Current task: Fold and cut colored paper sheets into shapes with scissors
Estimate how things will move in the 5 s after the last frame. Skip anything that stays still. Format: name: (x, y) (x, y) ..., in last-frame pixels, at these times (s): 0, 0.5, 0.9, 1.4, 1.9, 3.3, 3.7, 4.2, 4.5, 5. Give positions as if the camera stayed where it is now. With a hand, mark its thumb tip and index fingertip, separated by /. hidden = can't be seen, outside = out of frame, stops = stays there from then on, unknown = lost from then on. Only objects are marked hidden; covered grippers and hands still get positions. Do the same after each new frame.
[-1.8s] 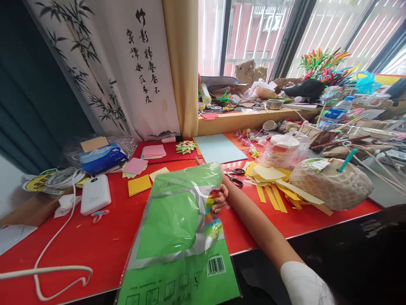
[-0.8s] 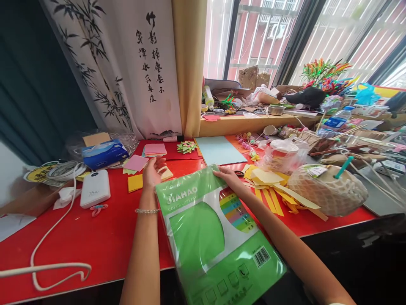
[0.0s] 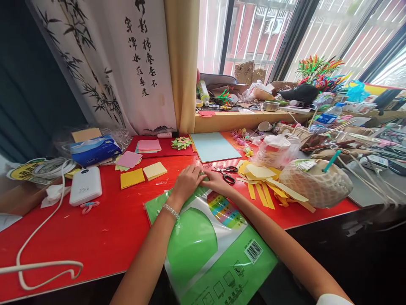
green plastic pack of colored paper: (208, 237) (207, 237) (203, 235) (202, 236) (203, 237) (203, 241) (202, 231) (227, 267) (237, 297) (225, 276)
left hand: (205, 176)/(201, 173) (201, 172)/(200, 176) (192, 164)/(192, 173) (195, 174)/(191, 175) (188, 182)/(184, 177) (183, 186)/(179, 186) (184, 185)/(179, 185) (212, 270)/(219, 271) (220, 278)/(225, 274) (211, 269)/(214, 270)
right hand: (200, 181)/(199, 180) (200, 183)/(198, 179) (198, 178)/(197, 175) (193, 167)/(196, 172) (198, 167)/(200, 172) (200, 166)/(198, 172) (206, 155)/(204, 163) (265, 208)/(253, 212) (271, 253)/(255, 227) (242, 217)/(237, 216)

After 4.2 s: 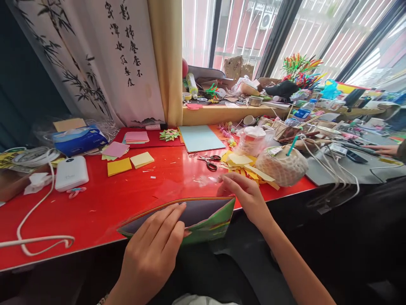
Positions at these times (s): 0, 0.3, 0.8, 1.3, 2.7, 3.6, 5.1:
green plastic pack of colored paper: (193, 221) (198, 239) (194, 230) (181, 217) (184, 215) (186, 216) (188, 215)
left hand: (182, 225)/(187, 224) (188, 230)/(193, 228) (184, 228)/(186, 228) (179, 237)/(188, 234) (182, 221)/(185, 223) (184, 221)/(186, 221) (188, 220)/(192, 217)
right hand: (226, 177)/(218, 183) (224, 206)/(217, 192) (211, 188)/(208, 188) (221, 184)/(218, 182) (209, 182)/(206, 180) stops

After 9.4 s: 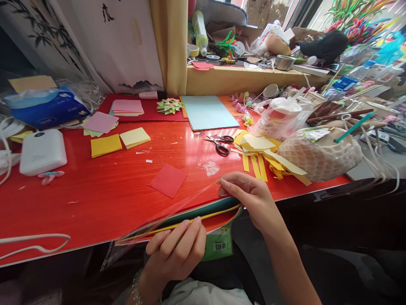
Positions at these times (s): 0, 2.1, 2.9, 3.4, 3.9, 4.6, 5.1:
green plastic pack of colored paper: (197, 228) (199, 228) (197, 234) (196, 234) (195, 236) (200, 239) (203, 246)
left hand: (196, 228)/(206, 229) (188, 214)/(201, 206) (188, 235)/(202, 229) (187, 235)/(202, 228) (192, 232)/(203, 227) (194, 230)/(207, 221) (193, 235)/(203, 223)

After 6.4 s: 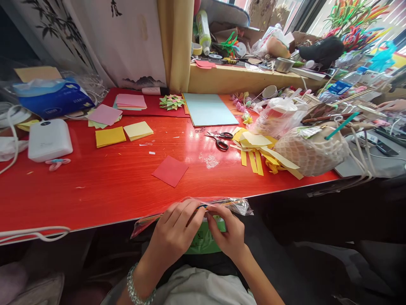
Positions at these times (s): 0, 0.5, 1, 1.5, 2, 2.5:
green plastic pack of colored paper: (202, 226) (196, 225) (195, 226) (195, 226) (198, 227) (192, 228)
left hand: (194, 217)/(203, 209) (184, 212)/(197, 205) (178, 215)/(204, 217) (175, 221)/(202, 218) (178, 234)/(193, 222) (148, 223)/(163, 219)
right hand: (211, 216)/(208, 208) (212, 220)/(209, 213) (213, 222)/(209, 213) (212, 223)/(208, 213) (213, 219)/(209, 212) (215, 218)/(218, 218)

